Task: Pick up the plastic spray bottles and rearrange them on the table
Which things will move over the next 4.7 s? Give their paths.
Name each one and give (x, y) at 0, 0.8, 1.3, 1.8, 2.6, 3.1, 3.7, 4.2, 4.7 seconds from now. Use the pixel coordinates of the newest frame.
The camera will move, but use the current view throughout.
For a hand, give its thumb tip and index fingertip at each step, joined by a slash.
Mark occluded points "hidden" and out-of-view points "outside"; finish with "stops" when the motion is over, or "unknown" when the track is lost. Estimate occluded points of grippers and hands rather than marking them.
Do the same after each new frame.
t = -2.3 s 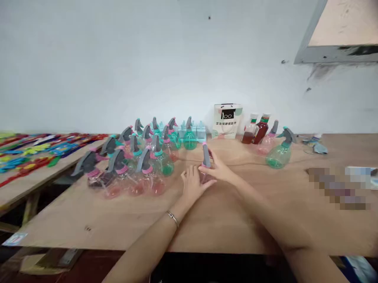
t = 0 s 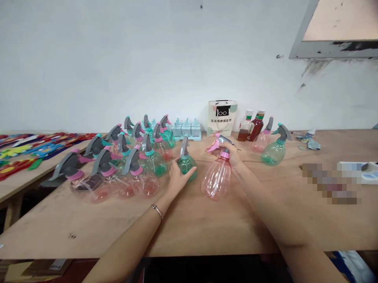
pink spray bottle with pink trigger: (218, 171) (259, 168) hidden hidden (291, 162) stops
green spray bottle with teal trigger: (187, 163) (187, 163) (187, 164) (190, 163) (201, 169) (208, 169) stops
pink spray bottle with pink trigger: (144, 178) (144, 178) (144, 178) (144, 178) (144, 178) (144, 178) (171, 168) (177, 169) (177, 169)
left hand: (194, 168)/(181, 158) (194, 168)/(181, 158) (195, 169)/(182, 158) (198, 174)/(185, 159) (205, 180)/(193, 166) (141, 168)/(116, 158) (179, 169)/(175, 166) (184, 171)/(176, 163) (183, 171)/(177, 163)
right hand: (218, 143)/(215, 145) (248, 140)/(248, 136) unknown

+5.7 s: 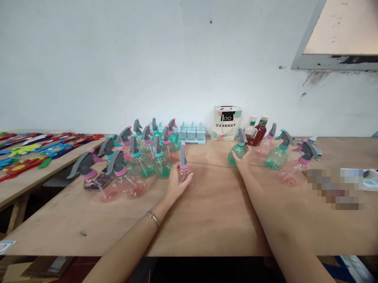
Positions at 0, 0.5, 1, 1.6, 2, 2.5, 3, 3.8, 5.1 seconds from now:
green spray bottle with teal trigger: (239, 149) (244, 146) (250, 142) stops
pink spray bottle with pink trigger: (185, 171) (184, 170) (188, 169) (206, 180) (213, 169) (219, 172) (218, 170) (216, 169) (259, 152)
green spray bottle with teal trigger: (161, 162) (161, 162) (161, 162) (161, 162) (161, 162) (171, 164) (179, 168) stops
left hand: (190, 173)/(183, 165) (190, 173)/(184, 165) (192, 176)/(187, 163) (211, 199)/(207, 173) (163, 159)/(141, 150) (180, 167)/(166, 155) (186, 170)/(177, 160) stops

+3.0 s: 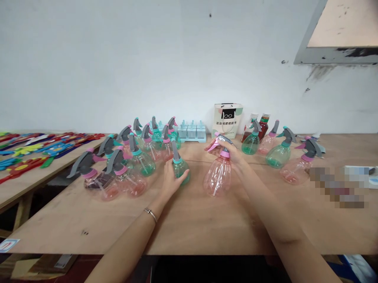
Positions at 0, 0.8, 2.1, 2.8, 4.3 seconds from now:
pink spray bottle with pink trigger: (219, 168) (217, 168) (261, 150) stops
green spray bottle with teal trigger: (180, 167) (180, 167) (180, 167) (200, 172) (214, 171)
pink spray bottle with pink trigger: (168, 146) (168, 146) (168, 146) (168, 146) (185, 159)
left hand: (186, 169)/(177, 159) (186, 169)/(177, 159) (186, 170)/(177, 159) (206, 185)/(196, 164) (191, 166)/(180, 154)
right hand: (217, 139)/(215, 144) (215, 137)/(212, 144) (260, 140)/(269, 137) (193, 173)/(191, 151) (218, 154)/(214, 149)

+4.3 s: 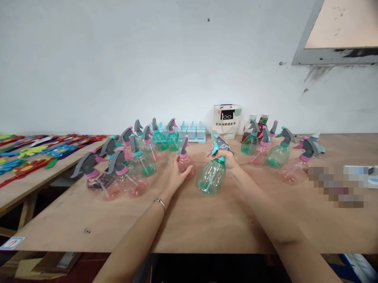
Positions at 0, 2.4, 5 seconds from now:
green spray bottle with teal trigger: (213, 171) (275, 165) (276, 165)
pink spray bottle with pink trigger: (184, 160) (184, 160) (205, 170)
green spray bottle with pink trigger: (172, 138) (172, 138) (183, 164)
right hand: (216, 155)/(212, 149) (276, 151)/(285, 142) (211, 152)/(207, 150)

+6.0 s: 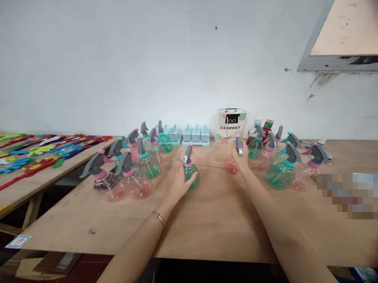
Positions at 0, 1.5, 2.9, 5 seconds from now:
pink spray bottle with pink trigger: (234, 159) (236, 144) stops
green spray bottle with pink trigger: (190, 171) (199, 174) hidden (245, 158)
pink spray bottle with pink trigger: (135, 179) (135, 179) (153, 174) (170, 173)
left hand: (194, 173)/(188, 165) (206, 182)/(196, 168) (156, 163)/(143, 158) (173, 169)/(169, 167)
right hand: (235, 146)/(237, 139) (191, 171)/(193, 153) unknown

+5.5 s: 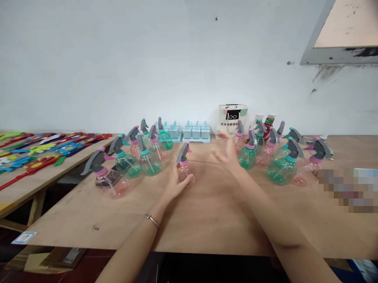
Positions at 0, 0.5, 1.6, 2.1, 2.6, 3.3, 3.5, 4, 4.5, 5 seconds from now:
pink spray bottle with pink trigger: (185, 167) (203, 171) (228, 169) (222, 173) (214, 172) (213, 171) (214, 172) (251, 174) (262, 170) (263, 171)
green spray bottle with teal trigger: (149, 159) (149, 159) (180, 163) (184, 165) (184, 165) (184, 166) (184, 165) (184, 165) (184, 165) (191, 169)
left hand: (191, 174)/(182, 160) (210, 188)/(198, 166) (187, 167)/(176, 156) (190, 169)/(181, 158) (191, 169)/(181, 158) (190, 168)/(181, 157) (191, 168)/(182, 157) (191, 168)/(181, 157) (191, 169)/(182, 158) (196, 173)/(189, 160)
right hand: (212, 150)/(219, 133) (193, 160)/(198, 151) (228, 148)/(220, 144) (224, 152)/(216, 149) (218, 154)/(214, 153) (215, 152)/(211, 150) (215, 153)/(214, 153) (252, 158)/(249, 156) (262, 155)/(264, 152) (202, 166)/(204, 152)

